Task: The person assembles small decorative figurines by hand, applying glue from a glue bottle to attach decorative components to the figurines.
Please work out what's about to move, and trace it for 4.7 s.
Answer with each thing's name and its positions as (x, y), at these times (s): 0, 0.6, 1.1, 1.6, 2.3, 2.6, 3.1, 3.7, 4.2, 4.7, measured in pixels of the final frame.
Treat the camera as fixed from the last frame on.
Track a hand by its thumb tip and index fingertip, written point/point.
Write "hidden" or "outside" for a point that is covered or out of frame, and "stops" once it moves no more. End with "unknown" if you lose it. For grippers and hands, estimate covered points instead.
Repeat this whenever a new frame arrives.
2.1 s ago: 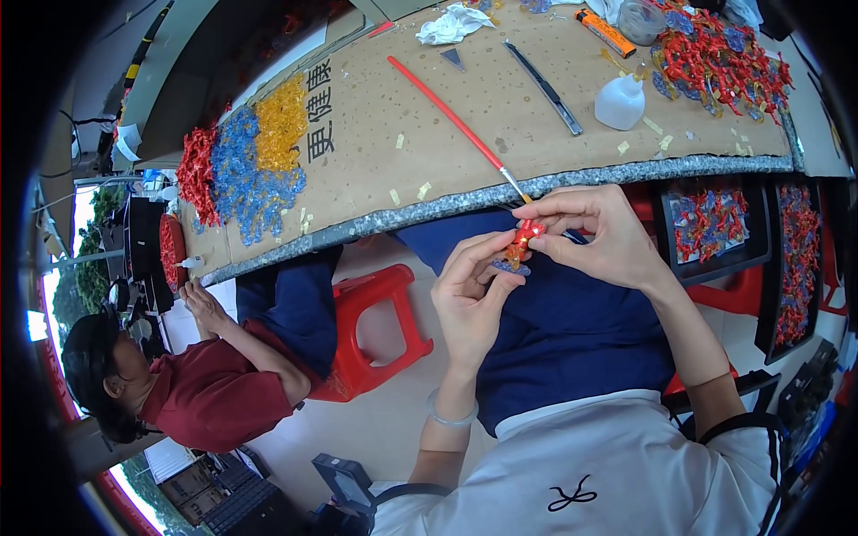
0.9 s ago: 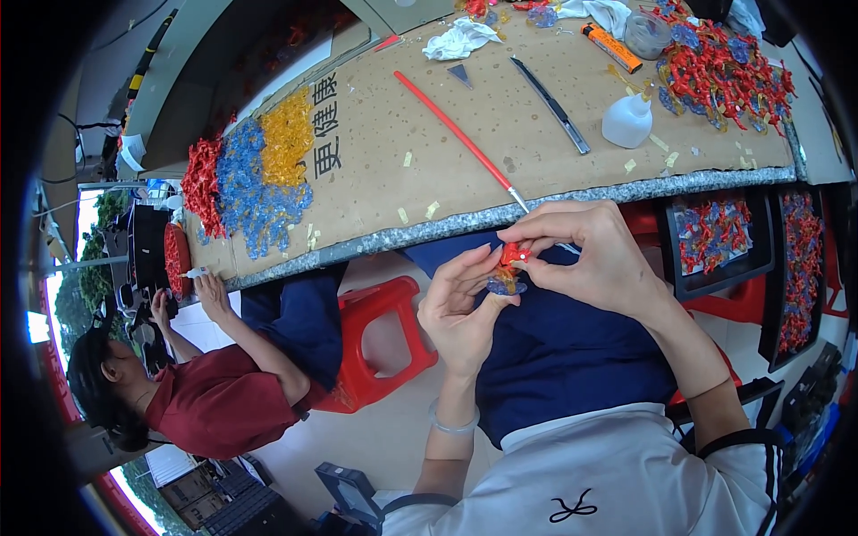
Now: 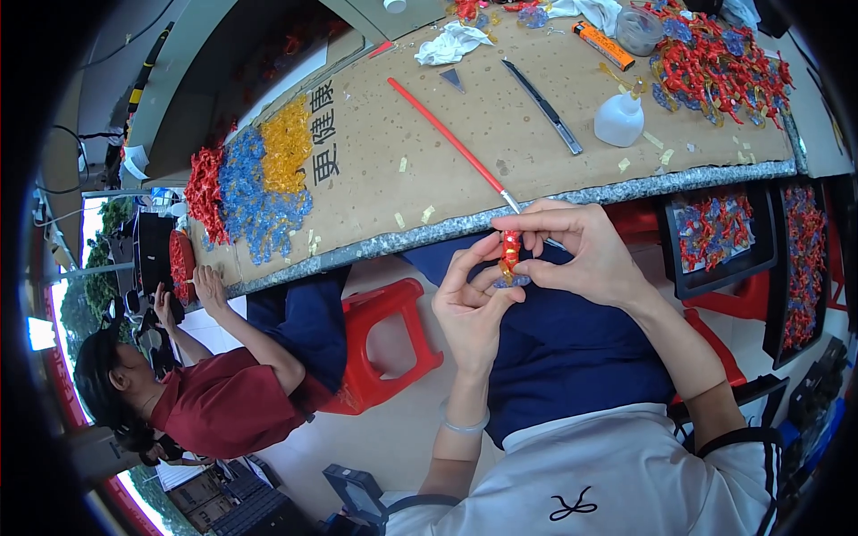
red figurine with yellow ornament and blue base: (509, 259) (503, 263) (502, 262) (501, 262) (505, 269) (510, 270) (526, 266) (431, 337) (402, 369) (413, 379)
left hand: (524, 284)/(490, 236) (515, 286)/(487, 243) (516, 286)/(489, 244) (517, 286)/(487, 244) (521, 292)/(492, 251) (525, 292)/(497, 251) (527, 294)/(504, 263) (450, 377)/(374, 359) (402, 396)/(363, 389) (404, 387)/(395, 381)
right hand: (524, 273)/(498, 225) (519, 278)/(488, 226) (518, 275)/(487, 226) (517, 272)/(489, 227) (524, 278)/(490, 234) (531, 276)/(496, 235) (555, 272)/(526, 226) (443, 319)/(425, 288) (413, 355)/(413, 329) (426, 388)/(430, 364)

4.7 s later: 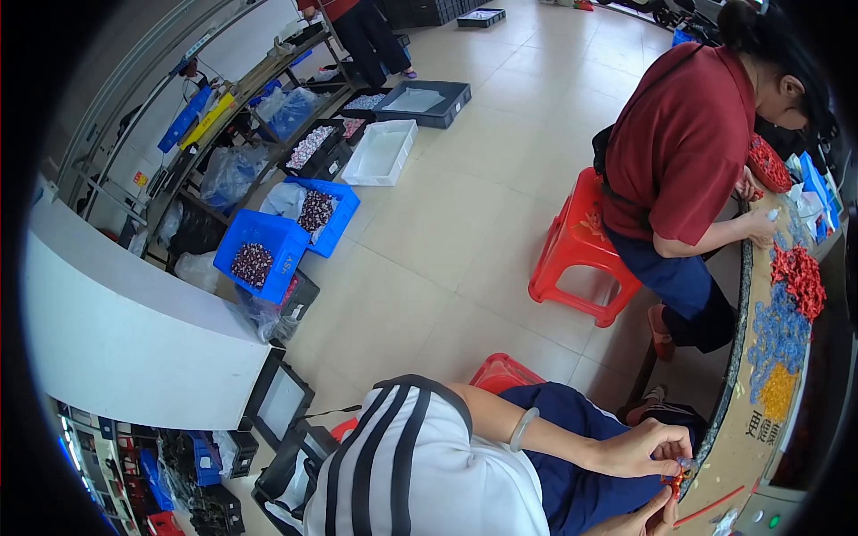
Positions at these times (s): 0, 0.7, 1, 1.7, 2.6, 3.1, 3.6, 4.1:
red figurine with yellow ornament and blue base: (678, 478) (659, 489) (645, 513) (628, 532) (618, 534) outside outside outside
left hand: (680, 471)/(683, 460) (661, 484)/(677, 480) (651, 510)/(665, 509) (621, 530)/(633, 528) (626, 528)/(633, 533) (613, 534)/outside outside (596, 526)/(604, 534)
right hand: (671, 486)/(675, 490) (637, 487)/(683, 493) (621, 509)/(663, 517) (614, 530)/outside outside outside outside outside

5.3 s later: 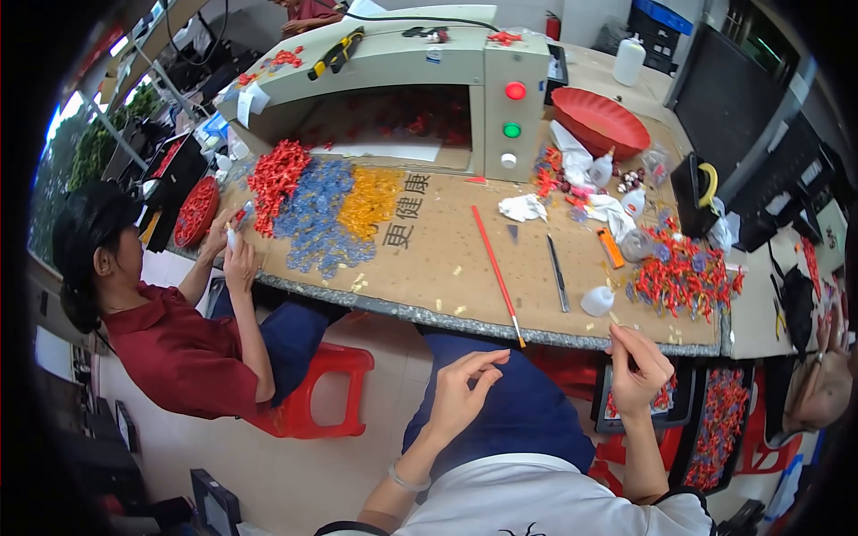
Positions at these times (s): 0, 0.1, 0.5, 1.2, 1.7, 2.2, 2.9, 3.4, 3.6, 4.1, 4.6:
red figurine with yellow ornament and blue base: hidden hidden hidden hidden hidden (457, 316) (531, 291) (518, 301) (506, 314) (514, 327) (516, 326)
left hand: (495, 371)/(505, 353) (491, 360)/(500, 343) (383, 157)/(386, 147) (397, 102)/(388, 97) (387, 125)/(388, 120) (441, 309)/(448, 296) (519, 310)/(505, 289) (514, 312)/(503, 303) (507, 326)/(497, 305) (512, 339)/(498, 313) (517, 340)/(496, 307)
right hand: (618, 338)/(617, 327) (624, 327)/(622, 316) (667, 308)/(669, 292) (516, 315)/(512, 303) (516, 295)/(508, 285) (461, 337)/(450, 290) (538, 283)/(538, 279) (531, 284)/(527, 287) (517, 296)/(514, 299) (518, 304)/(511, 310) (516, 303)/(513, 312)

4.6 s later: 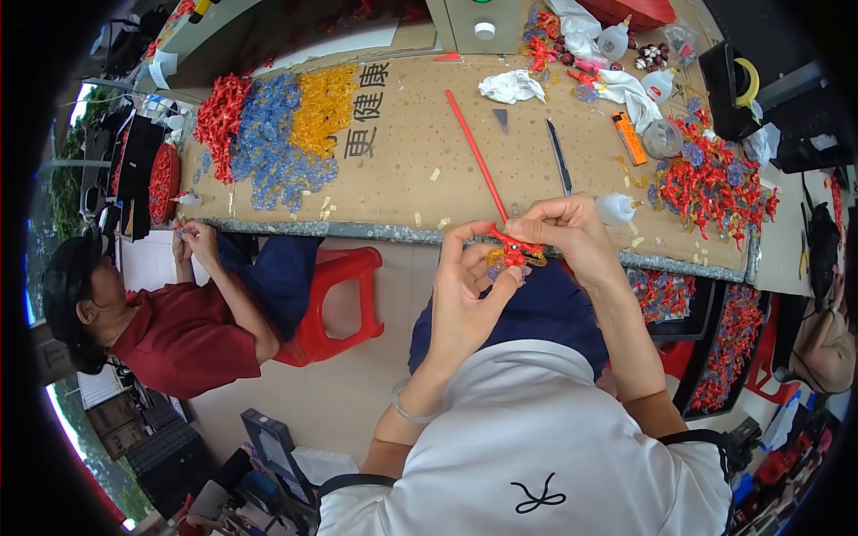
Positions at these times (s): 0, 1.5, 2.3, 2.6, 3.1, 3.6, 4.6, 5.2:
red figurine with yellow ornament and blue base: (513, 252) (511, 235) (508, 239) (507, 238) (505, 235) (506, 236) (476, 234) (442, 231)
white plastic glue bottle: (614, 209) (592, 264) (579, 274) (577, 275) (573, 273) (574, 277) (558, 278) (624, 185)
left hand: (515, 270)/(487, 226) (512, 242)/(509, 220) (515, 254)/(501, 213) (515, 252)/(501, 212) (512, 250)/(499, 211) (509, 249)/(501, 210) (480, 245)/(466, 211) (447, 246)/(427, 208)
right hand: (511, 224)/(509, 233) (578, 282)/(600, 244) (565, 289)/(589, 257) (565, 288)/(587, 256) (563, 287)/(585, 254) (565, 289)/(584, 255) (558, 287)/(574, 250) (619, 189)/(635, 164)

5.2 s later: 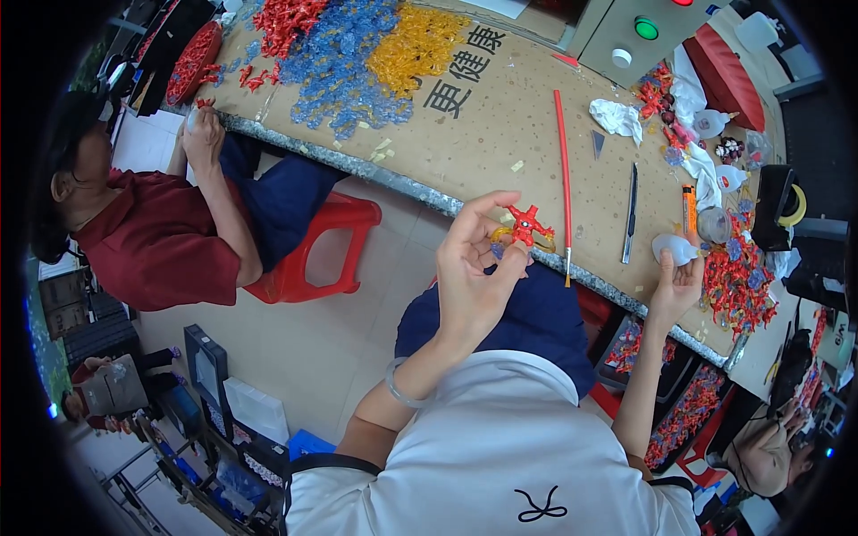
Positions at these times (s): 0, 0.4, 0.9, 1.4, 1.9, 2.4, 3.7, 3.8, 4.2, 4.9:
red figurine with yellow ornament and blue base: (521, 229) (559, 266) (495, 252) (498, 241) (509, 246) (505, 246) (475, 250) (467, 250) (499, 258) (477, 272)
left hand: (520, 246)/(515, 199) (544, 275)/(541, 212) (494, 260)/(467, 213) (494, 259)/(474, 216) (504, 267)/(490, 228) (501, 263)/(489, 228) (469, 273)/(448, 236) (463, 276)/(440, 240) (497, 279)/(481, 238) (468, 283)/(453, 244)
right hand: (666, 250)/(687, 235) (589, 256)/(587, 242) (516, 235)/(516, 231) (510, 218)/(509, 218) (524, 227)/(524, 225) (520, 226)/(523, 225) (493, 232)/(488, 218) (485, 226)/(484, 221) (516, 235)/(515, 231) (498, 245)/(493, 247)

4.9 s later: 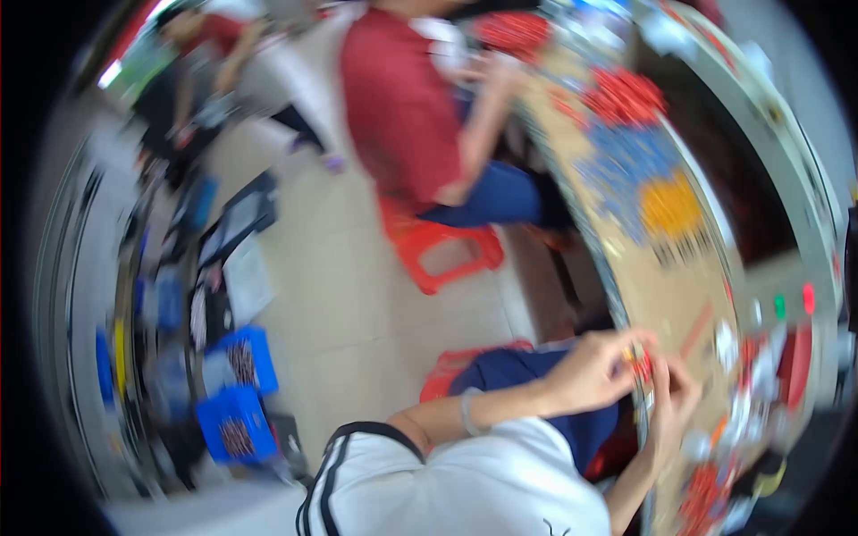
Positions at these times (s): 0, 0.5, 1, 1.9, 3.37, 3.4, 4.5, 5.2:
red figurine with yellow ornament and blue base: (639, 364) (652, 391) (653, 391) stops
left hand: (639, 365)/(652, 339) (643, 396)/(667, 370) (644, 395)/(667, 372) (650, 383)/(663, 388) (645, 395)/(670, 368) (645, 395)/(669, 368) (648, 400)/(669, 363) (649, 398)/(666, 370)
right hand: (658, 360)/(650, 359) (668, 388)/(661, 382) (669, 388)/(662, 381) (670, 390)/(667, 383) (665, 390)/(658, 387) (665, 390)/(658, 387) (667, 396)/(667, 391) (674, 395)/(670, 394)

